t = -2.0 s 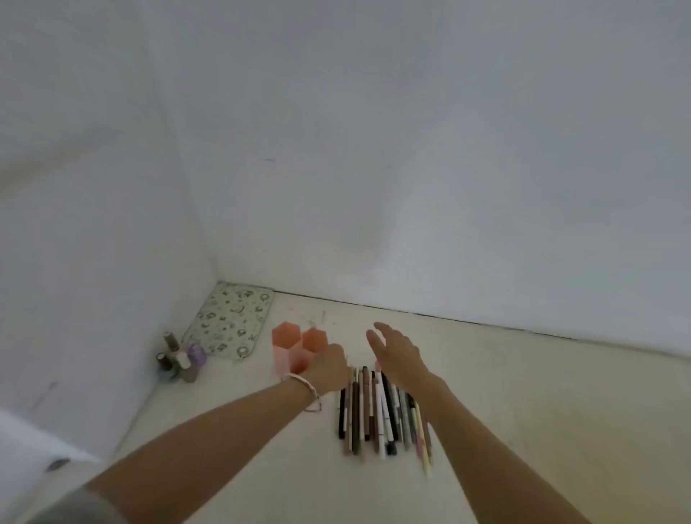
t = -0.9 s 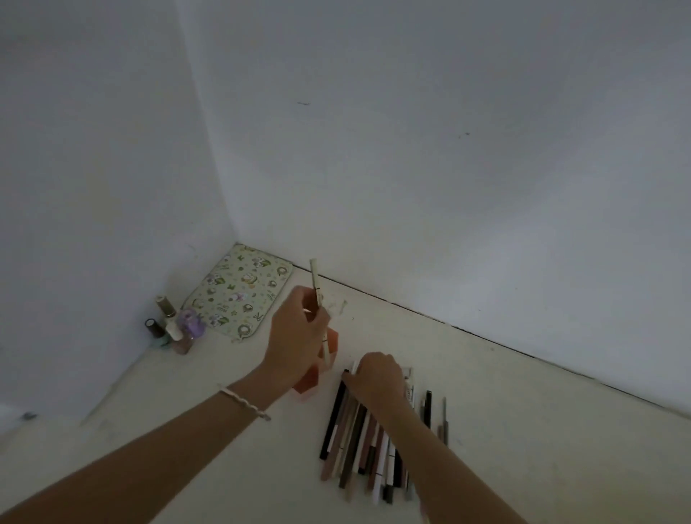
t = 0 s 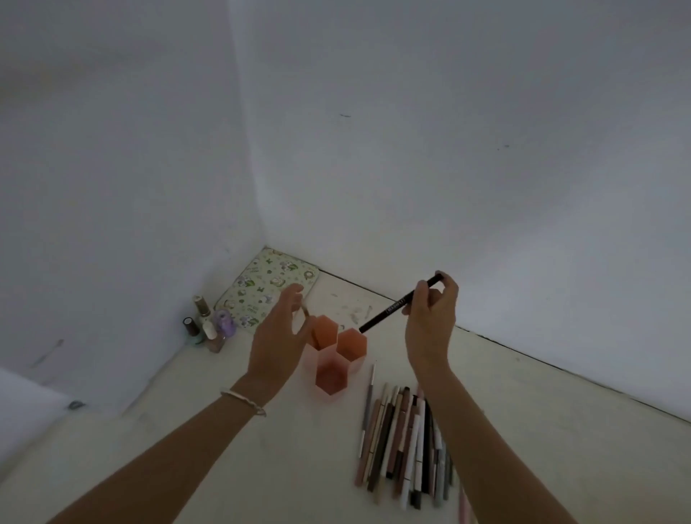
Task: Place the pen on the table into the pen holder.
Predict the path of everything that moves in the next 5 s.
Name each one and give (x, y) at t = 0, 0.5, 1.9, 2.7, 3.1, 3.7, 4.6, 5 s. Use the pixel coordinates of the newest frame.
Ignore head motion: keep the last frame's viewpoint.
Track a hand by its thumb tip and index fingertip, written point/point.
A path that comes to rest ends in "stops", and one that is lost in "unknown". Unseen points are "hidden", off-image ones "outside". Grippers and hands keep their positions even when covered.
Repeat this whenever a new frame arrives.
black pen: (399, 304) (315, 330) stops
slim silver and grey pen: (367, 408) (367, 408) (338, 303) hidden hidden hidden hidden hidden
tan pen: (375, 438) (375, 438) (375, 438) (335, 319) hidden hidden hidden hidden
dusty pink pen: (368, 443) (368, 443) (368, 443) (368, 443) (354, 436) (398, 363) (310, 295) hidden
clear white pen: hidden hidden (438, 399) (438, 399) (438, 399) (437, 401) (424, 333) (353, 305)
left hand: (315, 314)/(300, 281) (329, 429)/(338, 428) (342, 316)/(317, 244) (258, 334)/(268, 328) (360, 421)/(346, 417) (400, 360)/(395, 357) (310, 292)/(298, 252) (275, 327)/(281, 306)
right hand: (423, 284)/(428, 275) (346, 313)/(347, 300) (387, 371)/(386, 370) (358, 293)/(358, 288) (448, 300)/(442, 289) (443, 394)/(447, 401) (417, 330)/(427, 316) (349, 310)/(376, 275)

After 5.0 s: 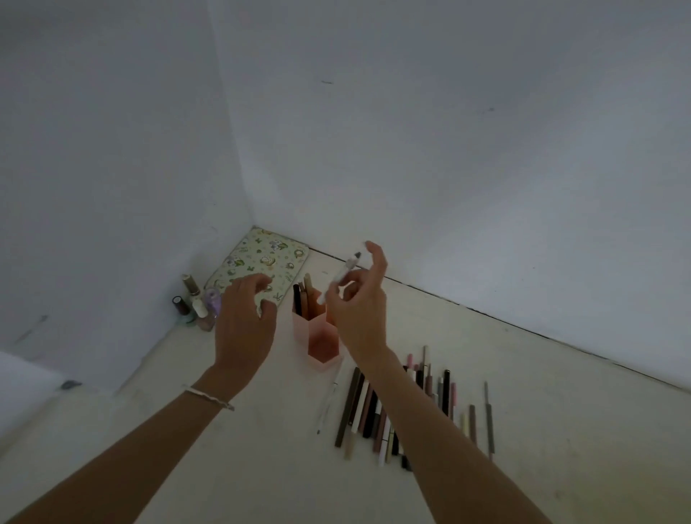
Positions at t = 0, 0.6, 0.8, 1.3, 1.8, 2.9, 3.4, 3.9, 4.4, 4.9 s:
slim white pen: (329, 398) (346, 388) (359, 374) (349, 295) (292, 275) hidden hidden hidden hidden hidden
cream pen: (361, 405) (361, 405) (361, 405) (358, 399) (381, 288) (324, 306) hidden hidden hidden hidden
dark brown pen: (348, 407) (348, 407) (348, 407) (348, 407) (348, 407) (345, 385) (362, 311) (276, 267) hidden hidden
dark pen with silver cap: hidden hidden hidden hidden (356, 385) (356, 385) (356, 390) (409, 322) (338, 264) hidden
left hand: (264, 301)/(269, 281) (346, 390)/(338, 381) (358, 382)/(349, 379) (351, 296)/(342, 264) (299, 279)/(279, 232) (342, 388)/(336, 363) (357, 334)/(344, 270) (284, 280)/(255, 242) (260, 328)/(261, 299) (338, 384)/(346, 376)
right hand: (337, 282)/(363, 246) (408, 294)/(413, 266) (414, 314)/(409, 305) (368, 367)/(365, 371) (409, 269)/(409, 271) (425, 308)/(415, 297) (364, 342)/(374, 345) (425, 281)/(423, 282) (367, 248)/(369, 241) (390, 277)/(380, 268)

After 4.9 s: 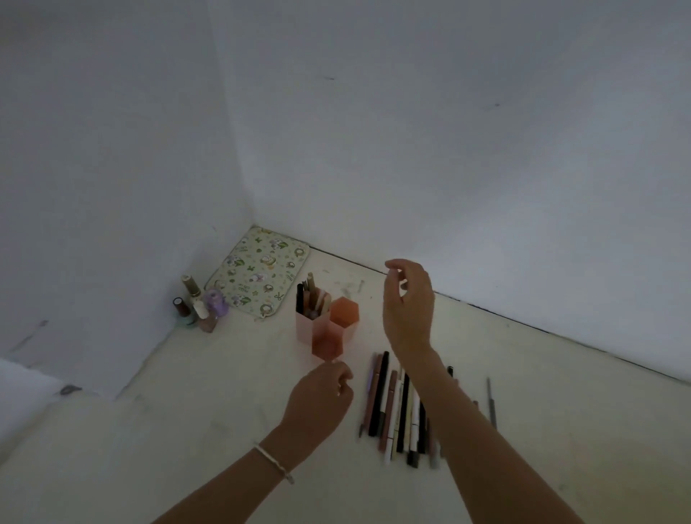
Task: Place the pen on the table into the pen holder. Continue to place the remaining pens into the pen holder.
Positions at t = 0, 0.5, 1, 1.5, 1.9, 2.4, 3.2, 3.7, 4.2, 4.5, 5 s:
thin lilac brush: (368, 393) (382, 374) (363, 319) (297, 276) hidden hidden hidden hidden hidden hidden hidden
rose brown pen: (373, 393) (369, 399) (367, 402) (407, 281) (347, 276) hidden hidden hidden hidden hidden hidden
black pen: (379, 393) (379, 393) (379, 393) (379, 393) (379, 393) (379, 393) (397, 326) (317, 285) hidden hidden hidden
white pen with dark cap: hidden hidden hidden (387, 406) (387, 406) (387, 406) (397, 410) (417, 339) (395, 288) (323, 297) hidden
left hand: (344, 383)/(352, 375) (381, 375)/(372, 377) (362, 305)/(343, 265) (298, 279)/(278, 246) (258, 298)/(251, 269) (349, 361)/(361, 354) (391, 321)/(386, 305) (311, 280)/(282, 236) (290, 299)/(291, 284) (256, 301)/(260, 279) (381, 382)/(382, 374)
right hand: (395, 275)/(385, 266) (447, 329)/(435, 316) (381, 363)/(380, 356) (419, 267)/(432, 247) (362, 267)/(372, 245) (380, 287)/(376, 260) (404, 352)/(412, 366) (426, 303)/(427, 319) (418, 266)/(425, 255) (332, 283)/(330, 273) (423, 298)/(415, 274)

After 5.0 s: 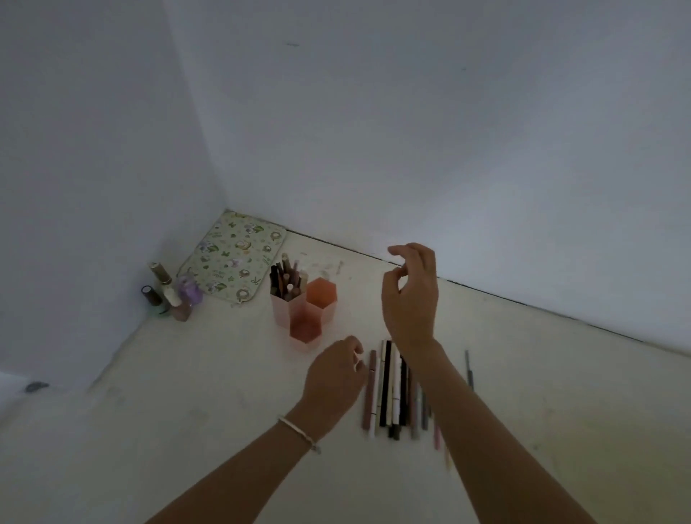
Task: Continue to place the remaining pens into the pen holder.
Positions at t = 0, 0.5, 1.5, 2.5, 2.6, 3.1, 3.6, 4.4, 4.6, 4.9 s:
rose brown pen with silver bands: (369, 390) (380, 371) (266, 265) hidden hidden hidden hidden hidden hidden hidden
white pen with thin band: (376, 398) (376, 398) (385, 253) hidden hidden hidden hidden hidden hidden hidden
slim beige pen: (381, 384) (381, 384) (381, 384) (381, 384) (381, 384) (384, 360) (350, 288) (305, 275) (255, 258) (260, 260)
pink and silver pen: hidden (399, 339) (399, 339) (399, 339) (399, 339) (399, 339) (395, 344) (399, 338) (415, 284) (397, 258)
black pen with white lettering: (385, 384) (385, 384) (385, 384) (385, 384) (385, 384) (388, 360) (363, 378) stops
left hand: (361, 360)/(362, 352) (377, 354)/(370, 343) (266, 264)/(255, 239) (360, 365)/(366, 360) (380, 366)/(380, 361) (375, 364)/(374, 361) (350, 271)/(330, 233) (301, 260)/(267, 212) (253, 249)/(211, 207) (262, 249)/(232, 216)
right hand: (399, 273)/(391, 250) (447, 317)/(435, 307) (403, 239)/(413, 221) (388, 268)/(381, 251) (416, 282)/(406, 265) (438, 331)/(426, 326) (395, 362)/(399, 341) (395, 342)/(410, 314) (417, 278)/(457, 234) (399, 256)/(445, 215)

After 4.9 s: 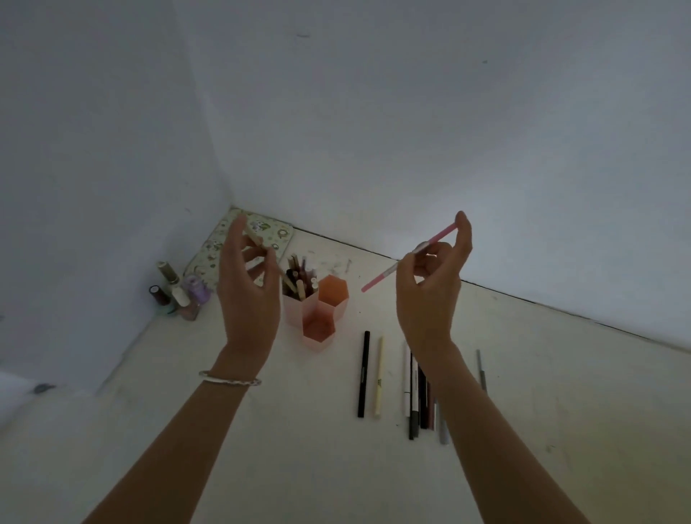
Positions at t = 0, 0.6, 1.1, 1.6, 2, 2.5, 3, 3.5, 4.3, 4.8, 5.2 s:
pink and silver pen: (409, 257) (329, 257) hidden hidden hidden hidden hidden hidden hidden hidden hidden
black pen with white lettering: (364, 374) (364, 374) (364, 374) (380, 376) (387, 288) (278, 244) (271, 253) hidden hidden hidden hidden
pale yellow pen: (380, 376) (380, 376) (380, 376) (380, 376) (380, 376) (447, 266) (372, 262) (339, 262) hidden hidden hidden
white pen with thin band: (407, 379) (407, 379) (407, 379) (407, 379) (407, 379) (407, 379) (407, 379) (407, 379) (407, 379) (409, 352) (407, 312)
long beige pen with metal band: hidden hidden hidden (430, 337) (430, 337) (430, 337) (430, 337) (430, 337) (430, 337) (430, 337) (432, 308)
left hand: (271, 249)/(240, 216) (235, 284)/(231, 252) (364, 344)/(370, 333) (385, 372)/(371, 366) (381, 281)/(369, 266) (280, 248)/(239, 205) (278, 256)/(250, 220) (258, 281)/(258, 264) (396, 355)/(394, 346) (411, 348)/(401, 337) (408, 310)/(401, 278)
right hand: (412, 255)/(461, 214) (328, 261)/(350, 218) (415, 282)/(413, 247) (456, 331)/(449, 312) (382, 353)/(390, 339) (435, 255)/(466, 223) (376, 255)/(409, 222) (350, 259)/(381, 227) (448, 293)/(444, 272) (470, 323)/(465, 310) (441, 324)/(436, 324)

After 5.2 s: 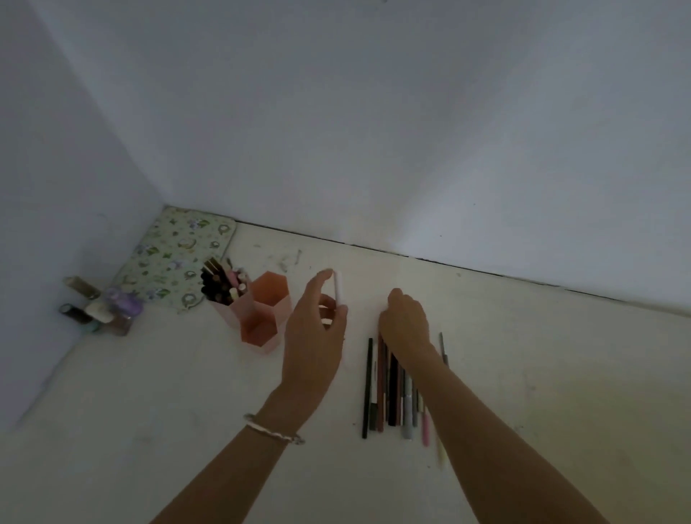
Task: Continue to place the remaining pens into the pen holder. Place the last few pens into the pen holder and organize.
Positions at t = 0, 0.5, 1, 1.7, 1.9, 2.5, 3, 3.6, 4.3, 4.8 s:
white pen with thin band: (338, 306) (178, 278) (214, 295) hidden hidden hidden hidden hidden hidden hidden
long beige pen with metal band: (373, 296) (362, 244) (304, 244) (265, 262) stops
thin dark green pencil: (367, 388) (367, 388) (367, 388) (367, 388) (365, 387) (342, 334) (270, 271) (247, 279) stops
white pen with dark cap: (375, 389) (375, 389) (375, 389) (375, 389) (375, 389) (375, 389) (362, 317) (299, 259) (272, 282) hidden
thin reddish brown pencil: (381, 386) (381, 386) (381, 386) (381, 386) (381, 386) (381, 386) (381, 386) (381, 386) (364, 376) (344, 295)
left hand: (343, 302)/(332, 268) (177, 267)/(145, 229) (178, 294)/(145, 261) (366, 354)/(355, 354) (373, 359)/(358, 364) (354, 312)/(342, 305) (271, 245)/(253, 202) (220, 238)/(214, 205) (370, 358)/(358, 337) (350, 287)/(336, 251)
right hand: (394, 309)/(389, 310) (399, 203)/(395, 188) (333, 219)/(333, 199) (426, 244)/(421, 207) (459, 281)/(449, 250) (413, 320)/(405, 309) (364, 300)/(374, 268) (304, 253)/(317, 230) (451, 272)/(437, 251) (391, 335)/(395, 350)

